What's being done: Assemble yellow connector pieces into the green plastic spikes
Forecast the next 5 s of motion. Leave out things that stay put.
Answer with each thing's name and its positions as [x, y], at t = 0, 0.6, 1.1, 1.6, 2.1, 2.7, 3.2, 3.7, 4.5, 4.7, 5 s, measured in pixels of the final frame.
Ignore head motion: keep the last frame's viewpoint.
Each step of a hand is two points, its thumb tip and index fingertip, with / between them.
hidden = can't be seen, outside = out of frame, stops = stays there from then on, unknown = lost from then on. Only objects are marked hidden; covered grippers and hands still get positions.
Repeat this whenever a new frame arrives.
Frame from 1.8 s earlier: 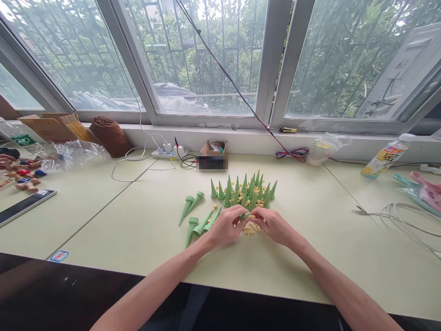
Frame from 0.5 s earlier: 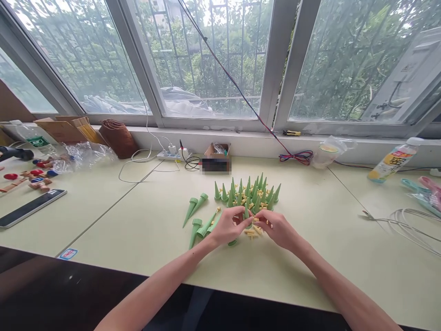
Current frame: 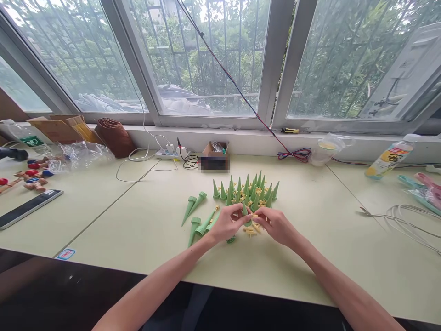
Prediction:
green plastic spike: [245, 213] [245, 214] [245, 214] [245, 214] [245, 213] [208, 195] [209, 197] stops
yellow connector piece: [254, 216] [254, 216] [254, 217] [254, 216] [254, 214] [215, 199] stops
black smartphone: [214, 163] [214, 163] [214, 163] [214, 163] [214, 163] [214, 163] [214, 163] [214, 163] [213, 164] [213, 164] [213, 173]
left hand: [253, 216]/[252, 217] [252, 213]/[251, 216] [253, 214]/[252, 217] [253, 214]/[252, 217] [252, 216]/[251, 218] [212, 196]/[212, 196] [213, 199]/[212, 198] [197, 180]/[199, 173] [213, 172]/[212, 162] [207, 173]/[208, 162] [202, 177]/[204, 170]
right hand: [255, 216]/[257, 222] [255, 216]/[255, 223] [255, 217]/[260, 226] [255, 217]/[264, 226] [262, 206]/[264, 214] [258, 209]/[267, 219] [261, 207]/[263, 215] [259, 209]/[268, 219] [258, 211]/[267, 222] stops

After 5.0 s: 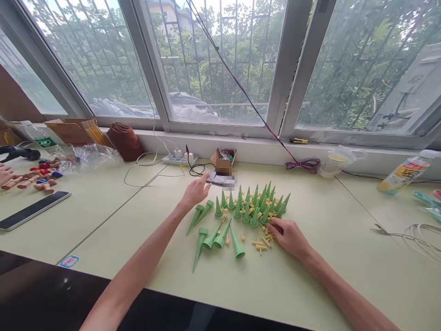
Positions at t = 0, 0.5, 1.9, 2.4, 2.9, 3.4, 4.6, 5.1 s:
black smartphone: [220, 180] [220, 180] [223, 171] stops
left hand: [210, 184]/[212, 177] [210, 179]/[210, 178] [216, 175]/[215, 163] stops

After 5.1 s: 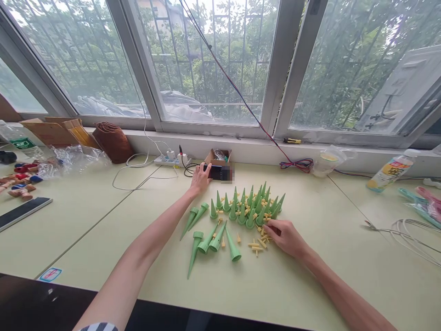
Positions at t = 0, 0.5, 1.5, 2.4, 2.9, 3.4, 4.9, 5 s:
green plastic spike: [233, 247] [233, 247] [233, 247] [234, 244] [234, 242] [235, 240] [259, 214] [259, 215]
left hand: [211, 177]/[212, 164] [212, 175]/[212, 163] [206, 170]/[203, 164] [261, 240]/[253, 243] [241, 241]/[237, 241] [239, 247]/[236, 235] [261, 225]/[262, 219] [262, 230]/[264, 224]
right hand: [265, 226]/[274, 236] [266, 226]/[274, 236] [267, 225]/[276, 235] [272, 237]/[277, 241] [268, 226]/[270, 234] [266, 238]/[274, 241] [266, 232]/[270, 236] [266, 232]/[268, 237]

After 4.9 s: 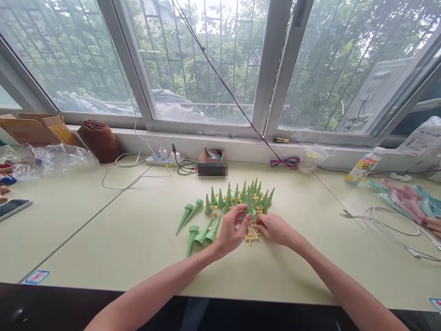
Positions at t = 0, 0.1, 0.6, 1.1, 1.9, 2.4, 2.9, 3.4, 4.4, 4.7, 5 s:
green plastic spike: [250, 206] [251, 207] [247, 209] [249, 210] [248, 207] [248, 208] [248, 212] [248, 215] [249, 222] [249, 218] [248, 216]
left hand: [253, 215]/[253, 211] [254, 220]/[255, 216] [248, 213]/[252, 215] [248, 213]/[255, 209] [250, 214]/[252, 210] [253, 218]/[251, 211] [257, 222]/[254, 217] [257, 224]/[255, 221] [254, 230]/[250, 228] [258, 227]/[255, 224] [257, 223]/[255, 222]
right hand: [258, 224]/[261, 228] [257, 224]/[260, 229] [259, 218]/[259, 222] [259, 218]/[257, 220] [260, 218]/[257, 220] [260, 218]/[256, 218] [260, 218]/[256, 220] [259, 218]/[256, 220] [258, 220]/[262, 232] [260, 217]/[264, 230] [258, 219]/[257, 220]

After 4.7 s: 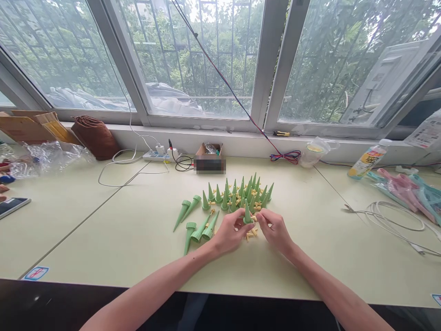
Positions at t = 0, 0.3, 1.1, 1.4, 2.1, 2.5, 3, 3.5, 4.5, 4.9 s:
green plastic spike: [247, 215] [247, 212] [248, 212] [246, 208] [247, 209] [246, 207] [251, 215] [246, 205] [249, 214] [245, 207]
left hand: [256, 224]/[253, 221] [255, 220]/[253, 219] [256, 223]/[255, 218] [253, 218]/[253, 218] [254, 219]/[254, 215] [252, 215]/[254, 213] [254, 223]/[255, 217] [253, 216]/[253, 218] [253, 220]/[256, 216] [251, 215]/[250, 218]
right hand: [258, 214]/[262, 227] [256, 216]/[255, 217] [258, 213]/[257, 221] [256, 216]/[252, 213] [256, 215]/[254, 219] [255, 218]/[253, 214] [258, 216]/[260, 227] [255, 216]/[255, 211] [257, 216]/[258, 227] [254, 220]/[252, 216]

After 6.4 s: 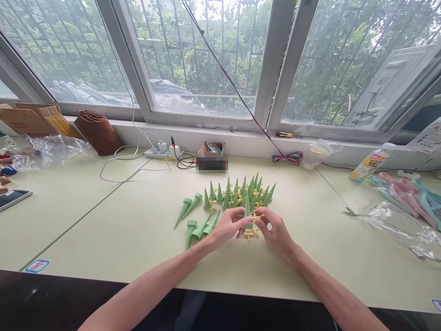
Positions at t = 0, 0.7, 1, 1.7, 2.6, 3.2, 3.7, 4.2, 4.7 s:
left hand: [254, 217]/[248, 225] [255, 224]/[244, 228] [251, 213]/[244, 223] [256, 222]/[244, 228] [251, 212]/[246, 227] [253, 216]/[241, 226] [250, 209]/[242, 225] [250, 216]/[246, 227] [254, 228]/[252, 228]
right hand: [256, 219]/[254, 217] [256, 217]/[262, 231] [255, 218]/[256, 224] [258, 218]/[265, 231] [257, 220]/[254, 222] [257, 218]/[261, 229] [255, 224]/[253, 219] [261, 220]/[257, 218] [263, 219]/[262, 226]

